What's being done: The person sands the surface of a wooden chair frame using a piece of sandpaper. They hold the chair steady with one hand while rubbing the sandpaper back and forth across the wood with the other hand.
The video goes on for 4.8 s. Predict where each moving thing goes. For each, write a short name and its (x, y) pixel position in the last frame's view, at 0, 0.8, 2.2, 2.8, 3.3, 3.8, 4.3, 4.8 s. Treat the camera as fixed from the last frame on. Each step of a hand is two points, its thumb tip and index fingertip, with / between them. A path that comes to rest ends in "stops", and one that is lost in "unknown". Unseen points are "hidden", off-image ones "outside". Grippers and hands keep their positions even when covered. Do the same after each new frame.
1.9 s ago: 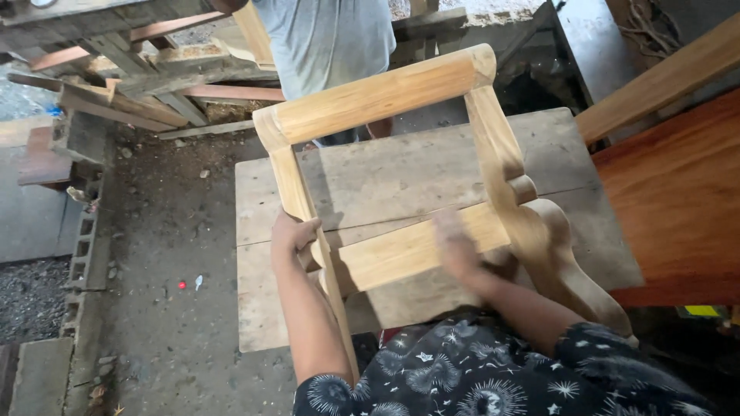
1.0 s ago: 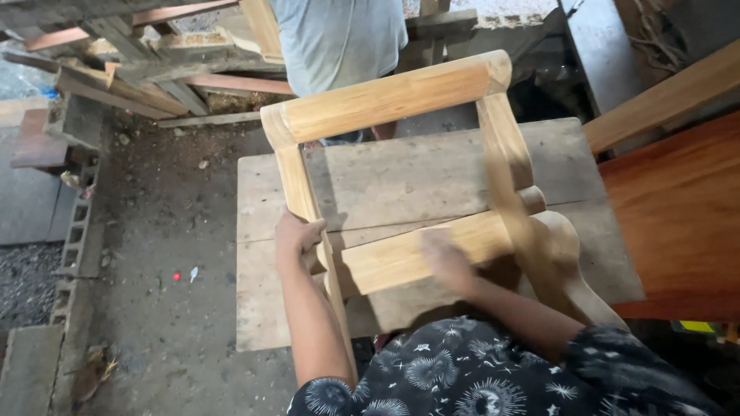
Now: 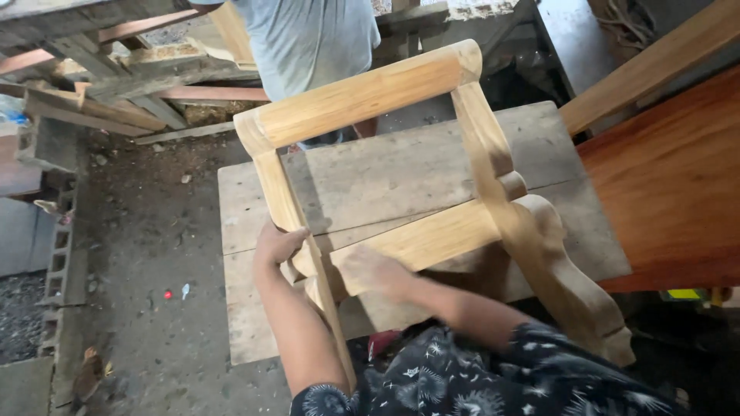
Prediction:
small piece of sandpaper: (358, 261) (433, 227) (461, 237) (395, 259) (355, 281) (445, 240) (467, 248) (386, 251)
left hand: (308, 235)/(299, 228) (314, 233)/(294, 220) (315, 235)/(297, 220) (311, 235)/(296, 221) (311, 234)/(297, 220) (314, 231)/(299, 224) (315, 230)/(295, 217) (367, 228)/(348, 222)
right hand: (362, 275)/(350, 265) (411, 256)/(398, 244) (447, 253)/(442, 240) (394, 277)/(385, 269) (365, 296)/(362, 290) (438, 233)/(445, 242) (457, 261)/(454, 256) (388, 284)/(381, 251)

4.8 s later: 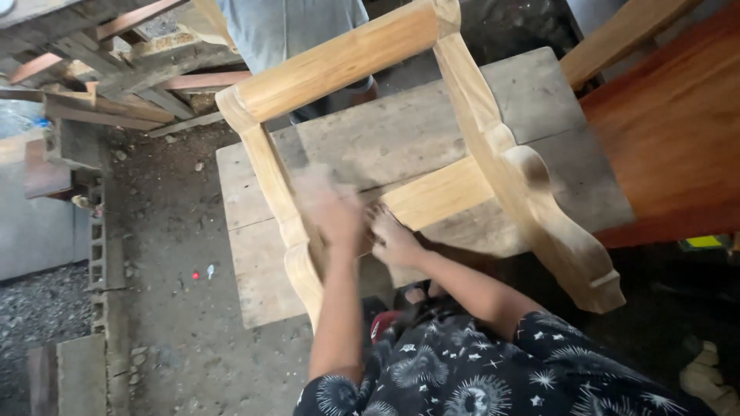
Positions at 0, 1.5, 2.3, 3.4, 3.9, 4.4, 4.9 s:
wooden chair frame: (391, 183) (420, 174) (415, 167) (420, 165) stops
small piece of sandpaper: (375, 215) (409, 216) (394, 202) (400, 204) (345, 215) (427, 190) (434, 195)
left hand: (351, 193)/(333, 188) (421, 229)/(418, 214) (402, 217)/(397, 205) (409, 212)/(406, 197) (356, 219)/(347, 207) (436, 208)/(433, 193) (440, 205)/(438, 190)
right hand: (378, 247)/(370, 216) (521, 193)/(516, 185) (521, 187)/(517, 178) (523, 182)/(519, 183) (528, 180)/(520, 177) (523, 182)/(516, 181) (522, 181)/(517, 179)

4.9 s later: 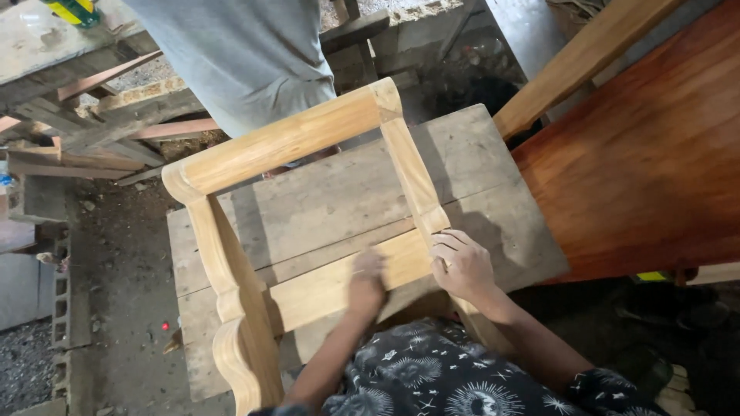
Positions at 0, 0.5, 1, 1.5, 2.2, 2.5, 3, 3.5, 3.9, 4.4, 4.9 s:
small piece of sandpaper: (369, 261) (298, 292) (286, 302) (290, 283) (306, 292) (357, 264) (286, 303) (394, 259) (306, 294) (342, 272) (412, 258)
left hand: (374, 272)/(374, 255) (315, 299)/(314, 282) (295, 310)/(287, 295) (305, 291)/(305, 274) (326, 307)/(319, 285) (368, 284)/(365, 262) (301, 314)/(296, 293) (406, 285)/(402, 264) (330, 299)/(320, 287) (353, 288)/(354, 268) (413, 281)/(421, 264)

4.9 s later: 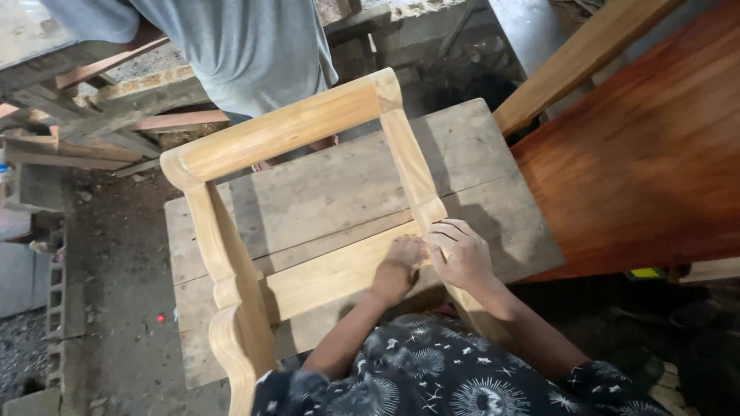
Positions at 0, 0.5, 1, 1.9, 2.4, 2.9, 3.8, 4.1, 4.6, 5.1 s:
small piece of sandpaper: (409, 246) (309, 292) (344, 274) (288, 292) (409, 239) (308, 255) (329, 253) (405, 231) (315, 273) (320, 269)
left hand: (410, 269)/(419, 253) (317, 306)/(319, 287) (356, 294)/(358, 274) (310, 302)/(301, 277) (407, 256)/(410, 235) (320, 270)/(317, 248) (341, 270)/(340, 247) (410, 251)/(408, 230) (330, 286)/(326, 266) (337, 288)/(332, 265)

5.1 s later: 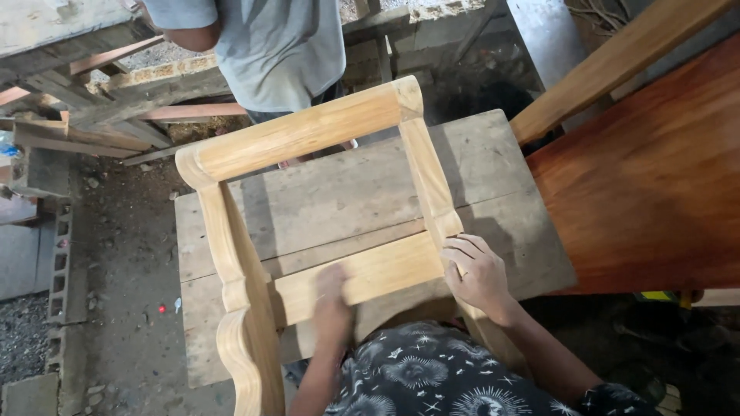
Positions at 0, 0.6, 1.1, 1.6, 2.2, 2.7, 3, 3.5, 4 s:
small piece of sandpaper: (332, 277) (419, 242) (331, 276) (360, 261) (424, 256) (298, 301) (419, 262) (311, 294) (346, 284)
left hand: (348, 298)/(343, 274) (420, 261)/(420, 240) (344, 289)/(341, 268) (365, 287)/(369, 261) (435, 284)/(432, 252) (313, 310)/(301, 295) (424, 282)/(425, 261) (325, 310)/(313, 286) (356, 309)/(356, 273)

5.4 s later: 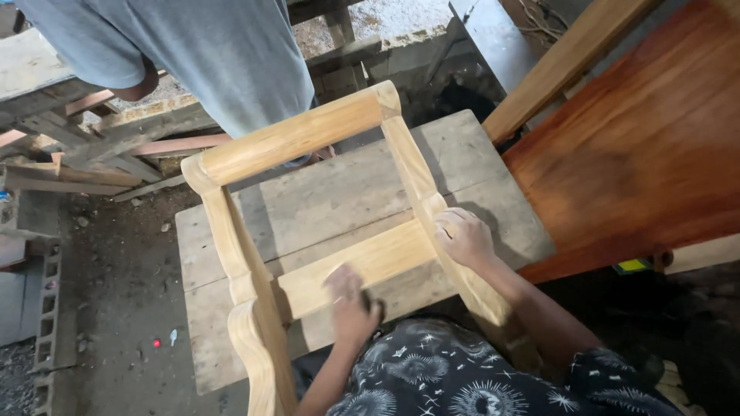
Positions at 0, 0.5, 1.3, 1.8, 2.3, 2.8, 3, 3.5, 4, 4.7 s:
small piece of sandpaper: (342, 280) (377, 255) (343, 267) (412, 233) (298, 284) (396, 248) (311, 281) (382, 250) stops
left hand: (379, 303)/(356, 276) (396, 280)/(386, 259) (379, 287)/(352, 261) (451, 281)/(418, 230) (328, 282)/(292, 276) (417, 266)/(402, 241) (338, 279)/(314, 269) (408, 267)/(393, 252) (409, 270)/(386, 242) (417, 281)/(391, 251)

